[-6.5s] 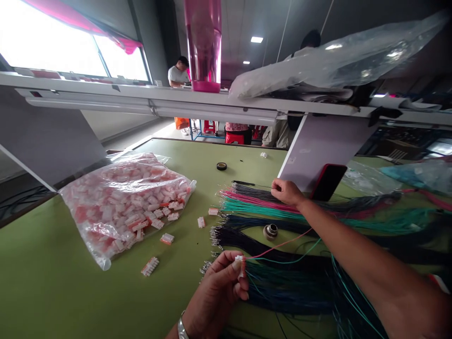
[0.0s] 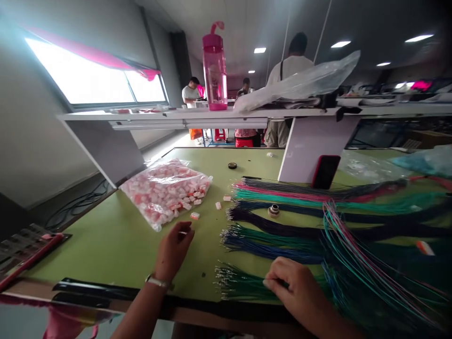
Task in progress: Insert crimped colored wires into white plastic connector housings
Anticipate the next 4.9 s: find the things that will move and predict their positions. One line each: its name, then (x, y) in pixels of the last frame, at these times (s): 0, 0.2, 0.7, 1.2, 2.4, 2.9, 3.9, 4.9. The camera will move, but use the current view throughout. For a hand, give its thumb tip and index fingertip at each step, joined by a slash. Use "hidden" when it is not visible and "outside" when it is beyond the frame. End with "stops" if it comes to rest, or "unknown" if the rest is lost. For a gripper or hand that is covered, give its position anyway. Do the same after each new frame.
white and orange connector housing: (195, 216) (195, 217) (200, 216) (224, 264) (239, 276) (239, 277) (240, 280) (231, 276)
green crimped wire: hidden hidden (243, 292) (240, 270) (245, 285) (245, 287) (247, 289) (254, 287)
left hand: (196, 230)/(194, 224) (196, 221)/(198, 212) (202, 220)/(203, 212) (220, 256)/(224, 252) (237, 274)/(239, 268) (238, 276)/(239, 271) (242, 279)/(239, 281) (231, 275)/(231, 273)
right hand: (269, 279)/(273, 289) (269, 284)/(270, 289) (250, 291)/(248, 300) (247, 276)/(243, 277) (250, 285)/(252, 299) (250, 287)/(251, 302) (248, 288)/(251, 307) (266, 250)/(266, 256)

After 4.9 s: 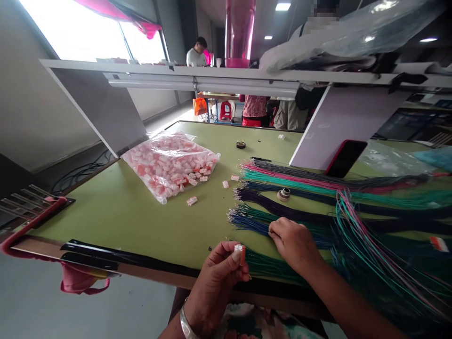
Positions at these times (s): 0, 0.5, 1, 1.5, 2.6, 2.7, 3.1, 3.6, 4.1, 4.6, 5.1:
white and orange connector housing: (239, 252) (240, 252) (239, 252) (243, 256) (248, 258) (247, 257) (249, 259) (246, 249) (245, 246) (247, 246) (255, 247)
blue crimped wire: (268, 234) (266, 233) (268, 235) (253, 258) (255, 264) (255, 263) (256, 265) (255, 256) (262, 256) (263, 256) hidden
dark green crimped wire: hidden hidden hidden hidden hidden hidden hidden hidden (275, 216) (270, 218) (265, 253)
left hand: (241, 252)/(241, 250) (240, 251)/(241, 249) (239, 251)/(240, 250) (243, 256)/(244, 252) (253, 259)/(247, 261) (252, 258)/(247, 259) (254, 259)/(247, 263) (248, 247)/(246, 248) (246, 245)/(245, 246) (248, 244)/(247, 244) (256, 247)/(255, 245)
right hand: (274, 231)/(273, 236) (269, 231)/(272, 239) (270, 235)/(272, 243) (261, 259)/(263, 269) (257, 264)/(261, 280) (258, 264)/(260, 279) (257, 267)/(263, 280) (260, 247)/(261, 257) (278, 217)/(278, 222) (276, 222)/(273, 223) (273, 252)/(275, 261)

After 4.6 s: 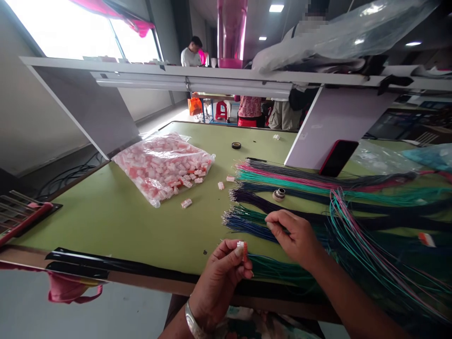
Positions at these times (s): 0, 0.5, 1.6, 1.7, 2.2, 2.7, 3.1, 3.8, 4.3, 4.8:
white and orange connector housing: (242, 250) (251, 250) (258, 252) (258, 252) (256, 250) (246, 239) (247, 239) (249, 241) (254, 244) (255, 245)
dark green crimped wire: (266, 220) (261, 256) (266, 256) (266, 255) (264, 256) (265, 243) (266, 243) (263, 247) hidden hidden
black crimped wire: hidden hidden hidden hidden hidden (273, 206) (277, 201) (279, 233) (265, 248) (264, 250)
left hand: (243, 248)/(242, 248) (251, 250)/(250, 249) (263, 253)/(258, 253) (262, 252)/(257, 253) (259, 251)/(256, 252) (249, 238)/(248, 238) (249, 238)/(248, 239) (251, 242)/(251, 240) (255, 246)/(255, 245) (258, 248)/(254, 246)
right hand: (271, 224)/(269, 225) (269, 255)/(270, 264) (272, 259)/(274, 272) (272, 259)/(275, 271) (267, 257)/(271, 269) (275, 208)/(275, 210) (278, 204)/(277, 206) (267, 234)/(263, 239) (270, 247)/(273, 256) (271, 249)/(273, 261)

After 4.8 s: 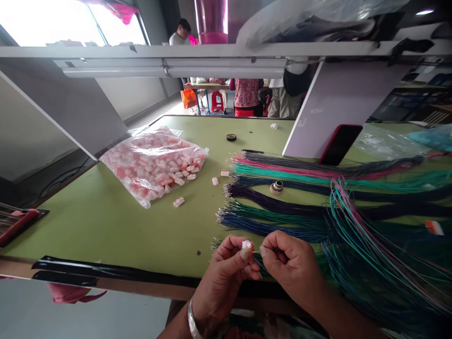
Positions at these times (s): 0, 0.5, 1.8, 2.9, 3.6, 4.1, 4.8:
white and orange connector housing: (248, 247) (251, 250) (240, 220) (241, 222) (245, 225) (245, 226) (248, 228)
navy crimped wire: hidden hidden (281, 180) (250, 217) (253, 226) stops
left hand: (251, 250)/(248, 248) (255, 252)/(252, 250) (242, 219)/(242, 219) (242, 222)/(242, 220) (246, 225)/(246, 224) (248, 225)/(245, 225) (252, 228)/(248, 231)
right hand: (265, 250)/(268, 262) (264, 254)/(267, 267) (279, 181)/(280, 178) (261, 215)/(256, 220) (261, 227)/(262, 235) (260, 228)/(264, 237) (258, 229)/(265, 239)

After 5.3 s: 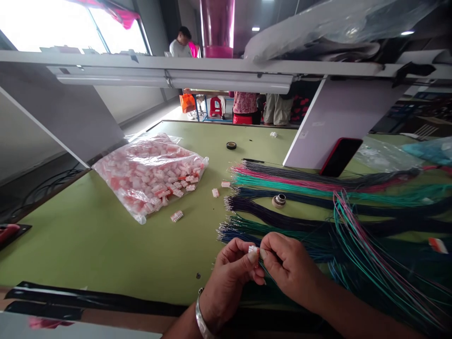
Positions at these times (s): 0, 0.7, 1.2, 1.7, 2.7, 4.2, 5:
white and orange connector housing: (254, 251) (260, 213) (247, 209) (246, 208) (249, 211) (251, 213) (254, 217)
blue crimped wire: hidden (285, 243) hidden hidden (267, 234) (268, 237) hidden
navy crimped wire: (260, 251) (271, 215) hidden hidden hidden hidden hidden
teal crimped wire: hidden hidden (266, 180) (273, 176) (312, 195) (312, 201) (313, 203)
left hand: (259, 253)/(254, 255) (264, 213)/(262, 213) (250, 208)/(251, 204) (248, 208)/(249, 204) (252, 210)/(254, 207) (256, 212)/(257, 212) (259, 216)/(259, 218)
right hand: (263, 251)/(270, 264) (275, 206)/(276, 212) (265, 181)/(265, 177) (272, 176)/(273, 179) (263, 209)/(264, 215) (261, 212)/(264, 219) (261, 213)/(264, 222)

